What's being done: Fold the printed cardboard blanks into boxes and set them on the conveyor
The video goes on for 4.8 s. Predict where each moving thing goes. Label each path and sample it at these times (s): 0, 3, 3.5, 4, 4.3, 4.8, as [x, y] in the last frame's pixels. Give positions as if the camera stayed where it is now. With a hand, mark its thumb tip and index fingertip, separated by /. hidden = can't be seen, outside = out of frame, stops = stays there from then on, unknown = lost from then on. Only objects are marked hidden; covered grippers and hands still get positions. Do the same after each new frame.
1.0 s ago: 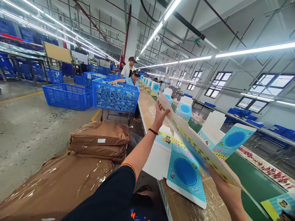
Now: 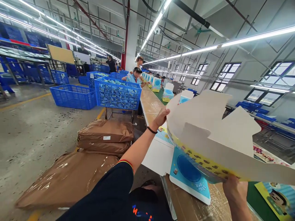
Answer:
blue and yellow printed cardboard box: [212, 138] [189, 141] [189, 140] [186, 138] [184, 140] [181, 139]
left hand: [171, 108]/[178, 103] [176, 123]/[176, 118] [185, 126]/[177, 120] [180, 128]/[175, 118] [175, 128]/[174, 120] [172, 127]/[171, 120]
right hand: [220, 166]/[222, 166] [178, 140]/[177, 146] [179, 140]/[178, 143] [180, 135]/[176, 137] [219, 128]/[219, 121] [190, 130]/[194, 121]

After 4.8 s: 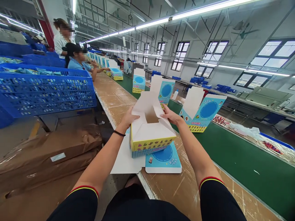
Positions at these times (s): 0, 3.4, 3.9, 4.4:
blue and yellow printed cardboard box: [151, 126] [235, 143] stops
blue and yellow printed cardboard box: [150, 160] [150, 160] [150, 160] [146, 142]
left hand: [140, 117]/[138, 109] [127, 138]/[121, 133] [129, 139]/[124, 133] [131, 138]/[126, 133]
right hand: [158, 115]/[160, 103] [187, 133]/[186, 136] [165, 130]/[168, 130] [164, 129]/[167, 130]

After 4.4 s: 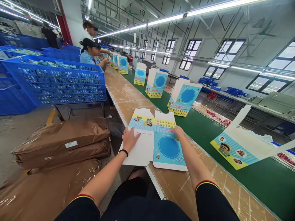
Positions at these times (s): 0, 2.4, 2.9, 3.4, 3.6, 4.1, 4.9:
blue and yellow printed cardboard box: [154, 139] [177, 122] [198, 125] [186, 114] [190, 113] [190, 110] [210, 100]
left hand: [137, 133]/[133, 128] [150, 91]/[133, 76] [158, 99]/[169, 86] [148, 88]/[155, 77] [148, 79]/[161, 79] [146, 94]/[147, 93] [173, 104]/[166, 121]

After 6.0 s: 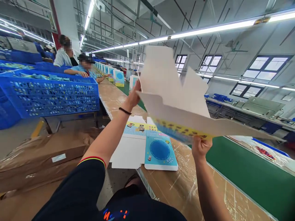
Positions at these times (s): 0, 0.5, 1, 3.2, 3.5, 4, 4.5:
blue and yellow printed cardboard box: [177, 104] [169, 119] [175, 119] [168, 135] [167, 137] [167, 140] [165, 137]
right hand: [195, 135]/[193, 134] [186, 130]/[186, 120] [180, 125]/[179, 130] [172, 126]/[173, 117] [169, 131]/[168, 124] [169, 130]/[175, 119] [185, 136]/[183, 140]

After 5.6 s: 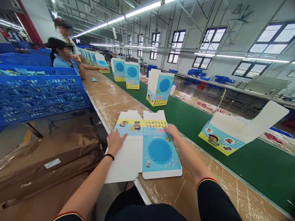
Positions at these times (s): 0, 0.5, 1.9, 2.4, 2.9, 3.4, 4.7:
blue and yellow printed cardboard box: [143, 145] [145, 136] [152, 121] [183, 121] [167, 130] [164, 140] [161, 146]
left hand: [124, 133]/[118, 129] [125, 129]/[118, 125] [112, 75]/[88, 66] [123, 105]/[126, 77] unknown
right hand: [163, 127]/[165, 128] [168, 114]/[169, 114] [173, 139]/[174, 132] unknown

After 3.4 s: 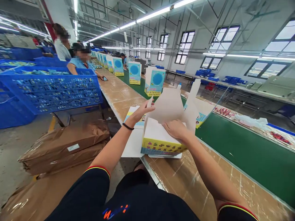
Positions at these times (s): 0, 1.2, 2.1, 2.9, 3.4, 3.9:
blue and yellow printed cardboard box: [167, 126] [164, 130] [159, 128] [243, 133] [236, 128] [236, 128]
left hand: [154, 108]/[155, 104] [153, 112]/[156, 113] [153, 112]/[150, 105] [131, 127]/[126, 123] [133, 131]/[130, 126] [136, 130]/[133, 125]
right hand: [162, 123]/[165, 130] [177, 115]/[171, 114] unknown

